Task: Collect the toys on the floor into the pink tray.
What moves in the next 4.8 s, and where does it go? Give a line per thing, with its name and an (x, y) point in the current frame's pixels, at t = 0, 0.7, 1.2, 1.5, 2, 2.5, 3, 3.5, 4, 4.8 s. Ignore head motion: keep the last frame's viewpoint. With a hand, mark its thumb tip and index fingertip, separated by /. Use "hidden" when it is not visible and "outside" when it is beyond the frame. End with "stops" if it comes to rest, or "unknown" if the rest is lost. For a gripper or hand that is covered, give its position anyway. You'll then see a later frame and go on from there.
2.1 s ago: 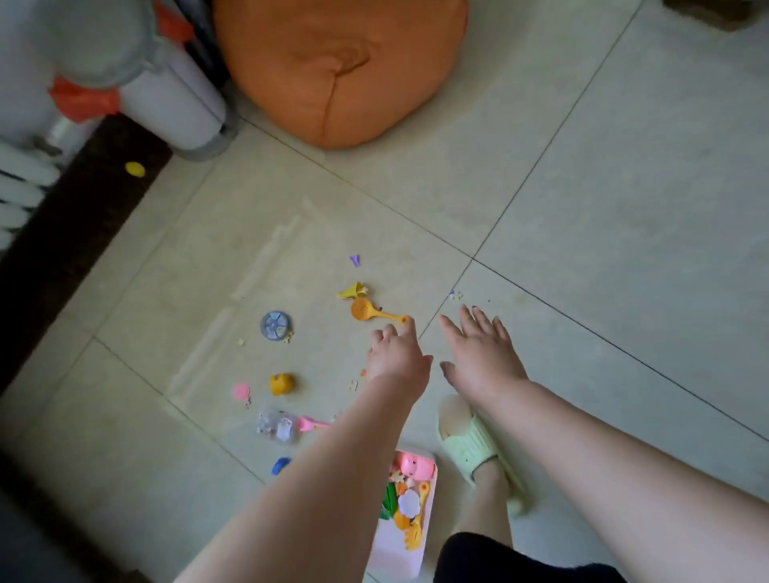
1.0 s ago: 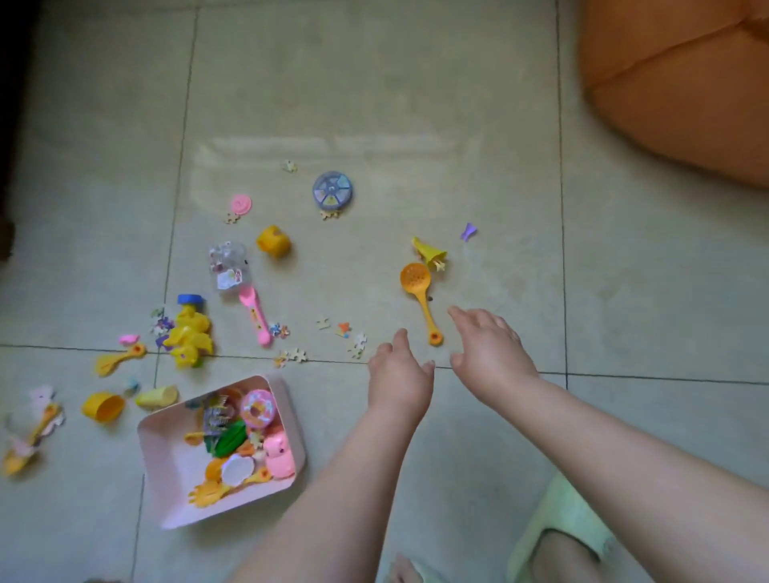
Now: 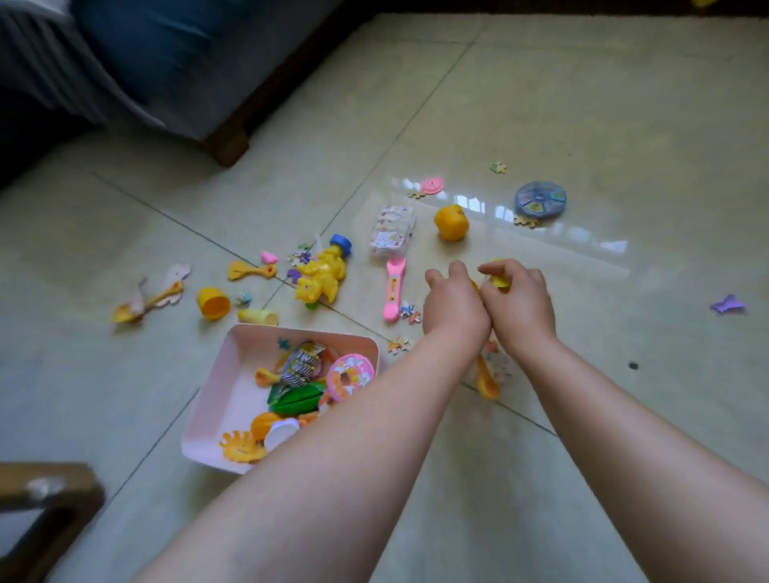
orange slotted spoon: (484, 373) (276, 403) stops
small doll in yellow dress: (499, 282) (319, 386) stops
cream puzzle piece: (416, 348) (416, 348) (416, 348) (419, 347) (388, 322) (340, 382) (340, 382) (340, 382) hidden hidden
beige and white puzzle pieces: (501, 373) (501, 373) (501, 373) (501, 373) (501, 373) (501, 373) (501, 383) (508, 354) (346, 375) hidden
left hand: (465, 290)/(460, 276) (305, 339)/(301, 312) (388, 338)/(388, 324) (391, 333)/(394, 322) (369, 325)/(368, 319) (316, 354)/(314, 346) (481, 355)/(488, 325) (466, 350)/(478, 346) (316, 347)/(319, 340) (405, 312)/(409, 305)
right hand: (487, 282)/(479, 263) (389, 334)/(377, 328) (414, 351)/(423, 328) (423, 349)/(425, 336) (390, 328)/(385, 320) (378, 351)/(380, 336) (495, 385)/(509, 366) (505, 361)/(517, 355) (342, 373)/(353, 368) (465, 325)/(473, 314)

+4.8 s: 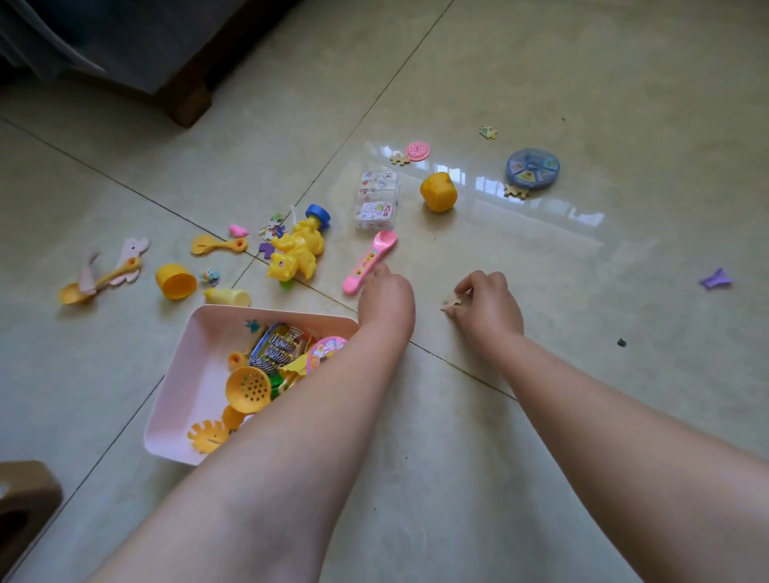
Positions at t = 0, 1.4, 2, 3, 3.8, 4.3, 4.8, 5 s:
pink tray: (250, 382) (250, 382) (250, 382) (250, 382) (260, 402) (364, 343) (487, 289) (499, 275)
pink toy fork: (369, 262) (370, 259) (362, 229) (254, 307) (354, 291) (412, 281) stops
orange-yellow toy pepper: (439, 192) (439, 192) (439, 192) (364, 269) (225, 333) (432, 235) stops
small purple toy dress: (716, 279) (716, 279) (716, 279) (716, 279) (716, 279) (716, 279) (726, 313) (730, 327)
left hand: (388, 289)/(392, 281) (340, 282)/(341, 257) (366, 264)/(346, 252) (248, 343)/(222, 318) (224, 374)/(212, 344) (394, 333)/(374, 299) (535, 347)/(555, 335) (571, 323)/(574, 299)
right hand: (451, 303)/(459, 291) (410, 336)/(411, 319) (416, 319)/(421, 302) (348, 290)/(353, 257) (358, 341)/(363, 310) (490, 282)/(481, 276) (700, 270)/(677, 242) (736, 296)/(715, 256)

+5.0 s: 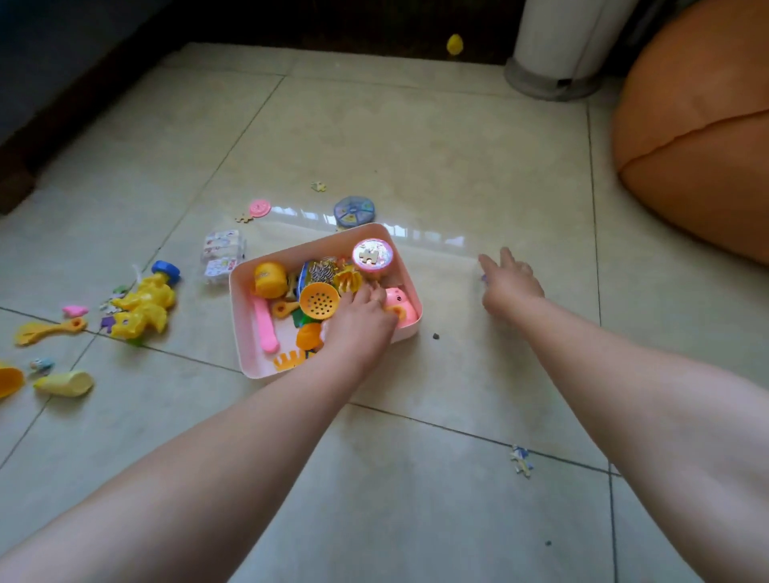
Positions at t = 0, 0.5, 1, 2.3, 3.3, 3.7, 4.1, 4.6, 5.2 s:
small purple toy dress: (502, 307) (514, 332) (500, 351) (450, 338) (478, 355) (446, 325) (347, 340) stops
blue and white puzzle pieces: (521, 460) (521, 460) hidden hidden (450, 395) (416, 325) (315, 291) (328, 304) (328, 304)
left hand: (389, 329)/(391, 309) (505, 453)/(533, 414) (493, 450)/(498, 444) (412, 430)/(416, 419) (453, 399)/(442, 381) (420, 328)/(417, 321) (308, 285)/(303, 285) (282, 246)/(276, 239) (324, 197)/(313, 190)
right hand: (499, 283)/(485, 257) (506, 335)/(505, 333) (508, 345)/(499, 341) (455, 333)/(447, 329) (485, 351)/(476, 346) (454, 320)/(445, 315) (357, 279)/(347, 273) (358, 225)/(355, 224) (351, 191)/(335, 188)

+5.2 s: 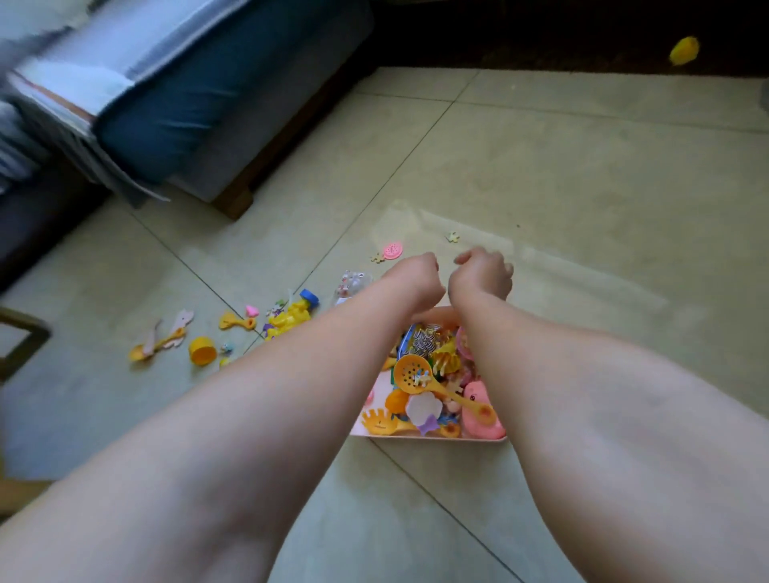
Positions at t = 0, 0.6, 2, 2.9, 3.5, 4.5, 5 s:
round blue compartment case: (476, 273) (475, 271) (472, 267) (408, 327) stops
small pink disc: (393, 250) (393, 250) (393, 250) (393, 250) (399, 249) (413, 256) (372, 318)
green patterned puzzle piece: (453, 238) (453, 238) (453, 238) (453, 238) (451, 236) (423, 260) hidden
tan puzzle piece: hidden (464, 293) (437, 269) hidden hidden hidden hidden
left hand: (435, 283)/(429, 268) (456, 285)/(440, 268) (436, 279)/(435, 269) (392, 261)/(391, 252) (397, 251)/(387, 242) (406, 255)/(408, 246) (359, 311)/(367, 307)
right hand: (472, 268)/(456, 261) (466, 285)/(495, 259) (473, 248)/(478, 255) (439, 269)/(445, 263) (447, 241)/(464, 228) (425, 263)/(430, 259) (378, 311)/(382, 307)

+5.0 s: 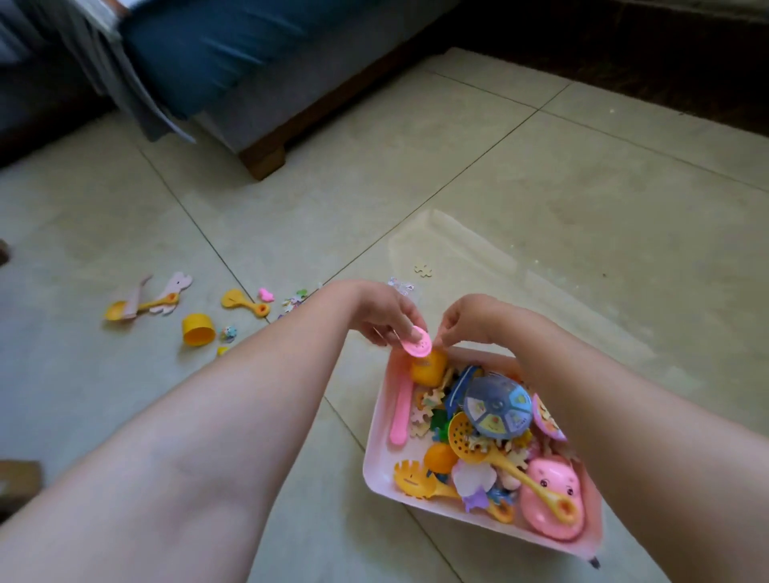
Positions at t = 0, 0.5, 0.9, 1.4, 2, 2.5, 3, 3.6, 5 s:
pink tray: (483, 451) (485, 406) (489, 388) stops
small pink disc: (417, 343) (435, 398) (435, 398) (435, 398) hidden hidden hidden hidden hidden
clear plastic box with stickers: (402, 288) (446, 273) (479, 260) (519, 246) (674, 223) (671, 215) (674, 203) (704, 182) (419, 375)
small yellow toy cup: outside outside outside outside outside outside outside outside (457, 334)
left hand: (416, 339)/(424, 335) (421, 311)/(417, 307) (420, 290)/(390, 271) (521, 260)/(492, 233) (675, 228)/(664, 187) (663, 223)/(662, 190) (676, 215)/(670, 179) (704, 190)/(702, 160) (440, 333)/(403, 325)
right hand: (437, 344)/(441, 339) (469, 316)/(466, 315) (456, 275)/(463, 271) (565, 259)/(569, 255) (762, 163)/(756, 151) outside outside outside (423, 294)/(441, 321)

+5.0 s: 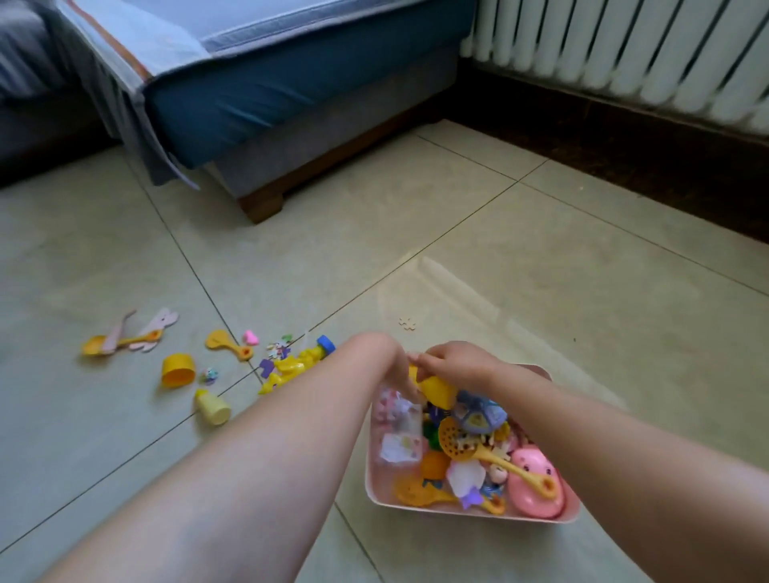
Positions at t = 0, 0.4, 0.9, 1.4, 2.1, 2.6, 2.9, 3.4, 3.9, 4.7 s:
pink tray: (469, 445) (469, 445) (469, 445) (469, 445) (452, 434) (339, 429) stops
small yellow toy cup: (437, 391) (421, 407) stops
yellow animal-shaped bottle with blue cap: (294, 367) (294, 367) (293, 362) (332, 322) (364, 408) (295, 441) (274, 438) stops
beige puzzle piece: (407, 323) (407, 323) (408, 322) (394, 314) hidden hidden hidden hidden hidden hidden
purple puzzle piece: (267, 368) (267, 368) (267, 368) (267, 368) (267, 368) (267, 368) (268, 366) (270, 363) (263, 346) hidden
left hand: (421, 389)/(386, 379) (345, 362)/(349, 359) (312, 357)/(305, 340) (337, 326)/(326, 317) (375, 370)/(350, 346) (295, 391)/(259, 354) (255, 353)/(241, 360) (262, 365)/(257, 354) (267, 353)/(265, 344) (270, 375)/(271, 380)
right hand: (407, 350)/(423, 376) (420, 325)/(410, 324) (407, 323)/(419, 312) (396, 320)/(398, 315) (409, 357)/(405, 356) (287, 365)/(279, 368) (290, 328)/(283, 322) (296, 346)/(298, 339) (297, 339)/(295, 338) (292, 345)/(292, 342)

